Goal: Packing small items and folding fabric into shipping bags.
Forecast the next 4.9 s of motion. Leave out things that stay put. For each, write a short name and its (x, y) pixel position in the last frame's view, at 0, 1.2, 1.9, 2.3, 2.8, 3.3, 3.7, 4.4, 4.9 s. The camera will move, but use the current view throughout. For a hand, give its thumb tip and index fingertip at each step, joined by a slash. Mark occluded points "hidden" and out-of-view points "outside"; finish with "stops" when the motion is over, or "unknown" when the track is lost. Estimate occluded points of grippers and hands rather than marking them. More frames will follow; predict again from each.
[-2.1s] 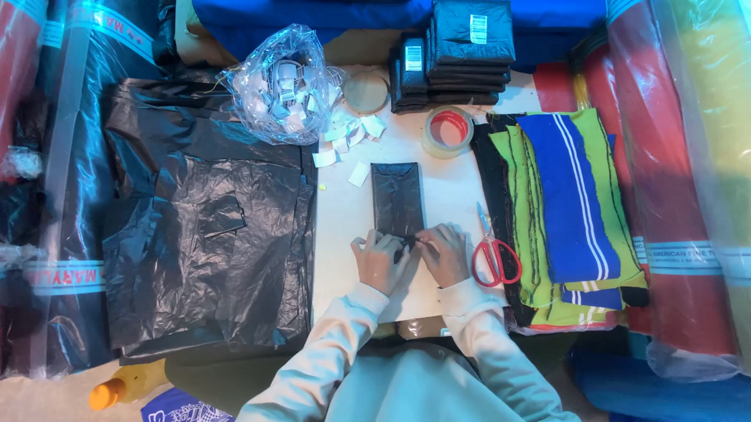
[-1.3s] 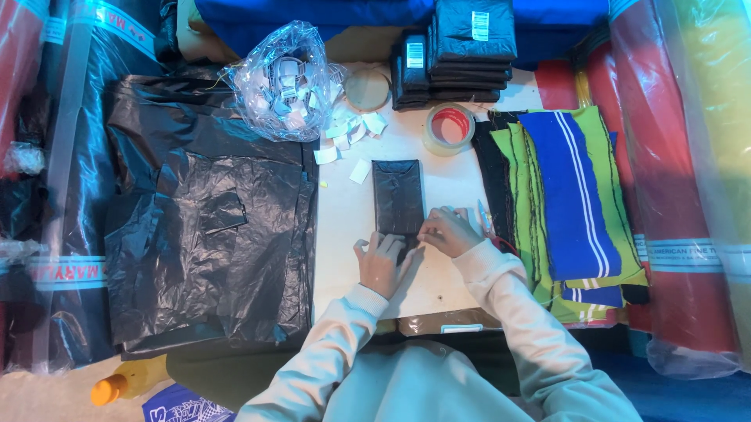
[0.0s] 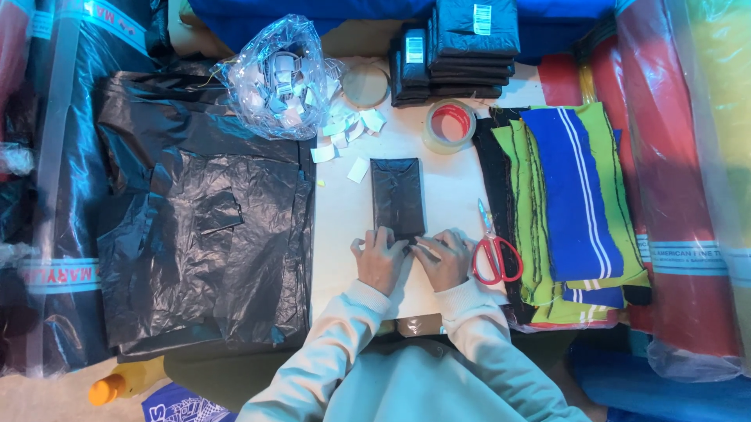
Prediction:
left hand: (402, 246)/(400, 251) (380, 264)/(376, 246) (380, 248)/(378, 242) (380, 244)/(372, 241) (381, 242)/(376, 238) (380, 242)/(373, 236) (381, 244)/(373, 240) (378, 237)/(367, 236) (390, 261)/(396, 246)
right hand: (413, 245)/(418, 240) (395, 267)/(388, 258) (387, 265)/(397, 256) (384, 261)/(392, 253) (391, 261)/(395, 261) (399, 250)/(404, 252) (394, 244)/(406, 239) (402, 244)/(406, 243) (399, 255)/(410, 241)

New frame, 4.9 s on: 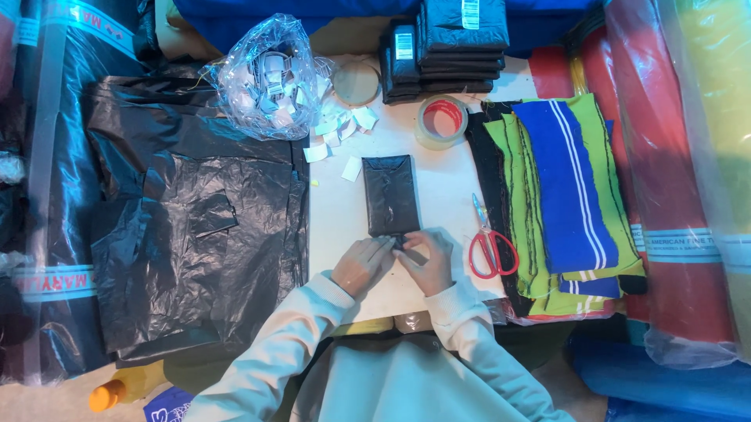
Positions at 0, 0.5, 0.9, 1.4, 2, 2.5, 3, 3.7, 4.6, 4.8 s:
left hand: (386, 258)/(392, 242) (390, 255)/(391, 246) (389, 258)/(395, 247) (398, 260)/(394, 253) (404, 259)/(399, 253) (400, 258)/(400, 253) (397, 250)/(394, 251) stops
right hand: (395, 251)/(405, 237) (406, 258)/(405, 244) (407, 251)/(406, 248) (401, 251)/(401, 249) (406, 253)/(417, 235) (404, 260)/(407, 252) (407, 251)/(407, 249) (399, 252)/(401, 247) (400, 239)/(402, 238) (400, 238)/(405, 236)

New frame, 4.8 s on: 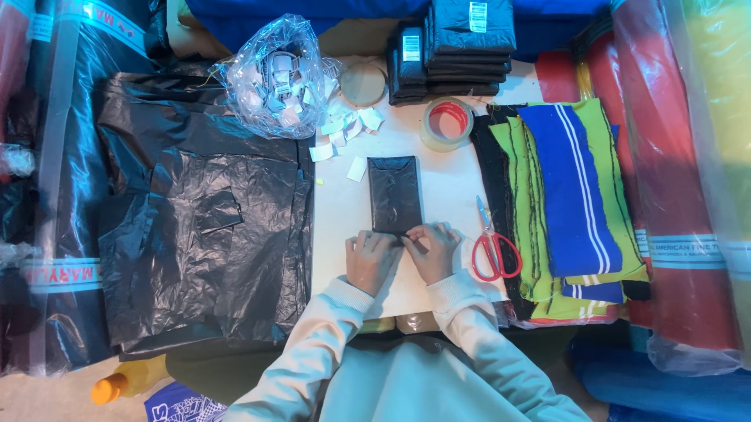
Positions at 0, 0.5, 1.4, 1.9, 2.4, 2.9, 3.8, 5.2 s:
left hand: (397, 249)/(392, 243) (392, 249)/(392, 248) (395, 238)/(391, 238) (390, 237)/(380, 236) (385, 237)/(377, 238) (383, 232)/(373, 232) (392, 224)/(384, 228) (384, 222)/(383, 218)
right hand: (404, 238)/(409, 236) (405, 240)/(405, 241) (404, 238)/(407, 237) (405, 234)/(408, 232) (400, 229)/(406, 230) (401, 224)/(406, 224) (399, 223)/(403, 222) (406, 223)/(409, 219)

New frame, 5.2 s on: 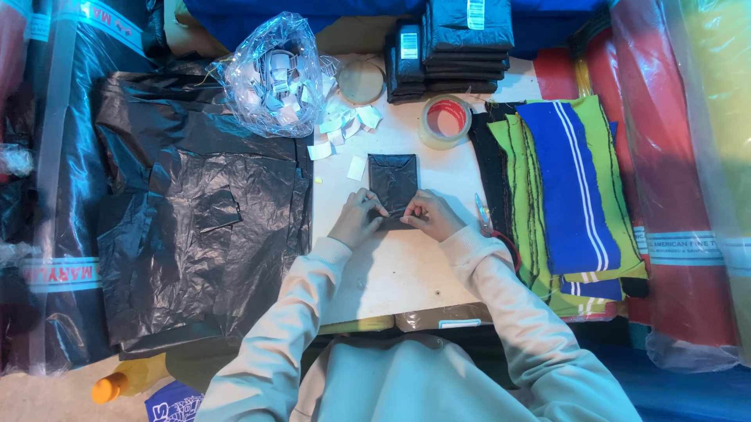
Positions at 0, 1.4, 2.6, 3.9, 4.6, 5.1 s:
left hand: (382, 220)/(381, 216) (385, 210)/(378, 217) (409, 264)/(404, 233) (385, 226)/(387, 228) (392, 218)/(384, 217) (384, 215)/(383, 208)
right hand: (404, 221)/(407, 217) (402, 220)/(407, 216) (400, 199)/(403, 185) (399, 238)/(404, 226) (401, 221)/(403, 215) (399, 220)/(404, 209)

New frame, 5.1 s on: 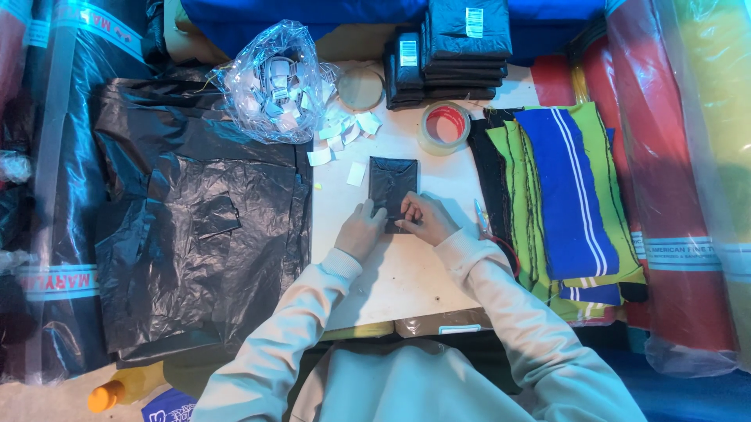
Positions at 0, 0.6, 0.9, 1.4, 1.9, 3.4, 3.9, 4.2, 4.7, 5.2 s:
black plastic-wrapped packet: (393, 196) (392, 195) (393, 196) (392, 194) (391, 195) (403, 213) (403, 212) (402, 212) (401, 213) (389, 233)
left hand: (383, 221)/(382, 214) (413, 274)/(402, 242) (421, 267)/(405, 235) (418, 267)/(403, 234) (415, 265)/(402, 233) (362, 258)/(374, 230) (363, 258)/(374, 230) (360, 256)/(375, 228) (358, 255)/(374, 229) (373, 222)/(364, 210)
right hand: (398, 226)/(403, 215) (400, 224)/(399, 214) (401, 216)/(399, 215) (391, 219)/(394, 206) (383, 218)/(393, 206) (394, 226)/(387, 218) (381, 235)/(370, 207) (378, 239)/(367, 203) (382, 226)/(381, 216) (380, 234)/(381, 218)

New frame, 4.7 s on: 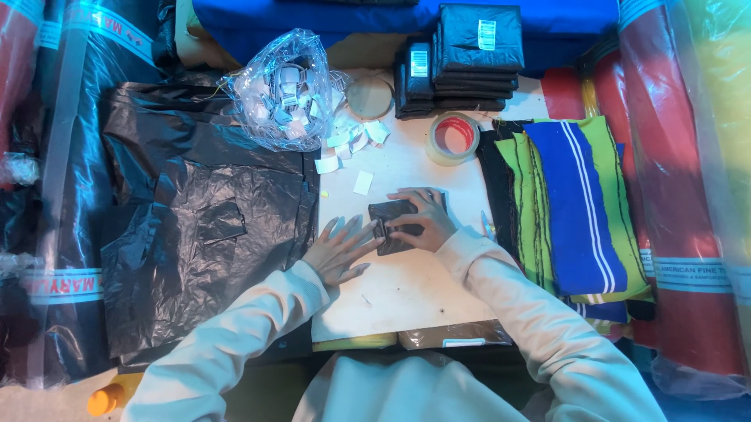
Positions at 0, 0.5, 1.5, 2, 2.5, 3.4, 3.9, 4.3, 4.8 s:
black plastic-wrapped packet: (408, 224) (396, 244) (399, 255) (401, 258) (403, 256) (407, 231) (407, 232) (412, 223) (412, 223)
left hand: (365, 266)/(381, 239) (379, 232)/(370, 219) (373, 232)/(380, 220) (376, 236)/(377, 233) (379, 240)/(380, 236) (383, 286)/(393, 264) (362, 277)/(369, 259) (366, 273)/(388, 245) (367, 273)/(371, 260)
right hand: (389, 237)/(389, 227) (387, 245)/(388, 229) (382, 240)/(382, 216) (383, 221)/(385, 225) (392, 240)/(386, 230) (386, 246)/(380, 241) (390, 244)/(381, 235) (392, 234)/(384, 223) (488, 125)/(487, 129)

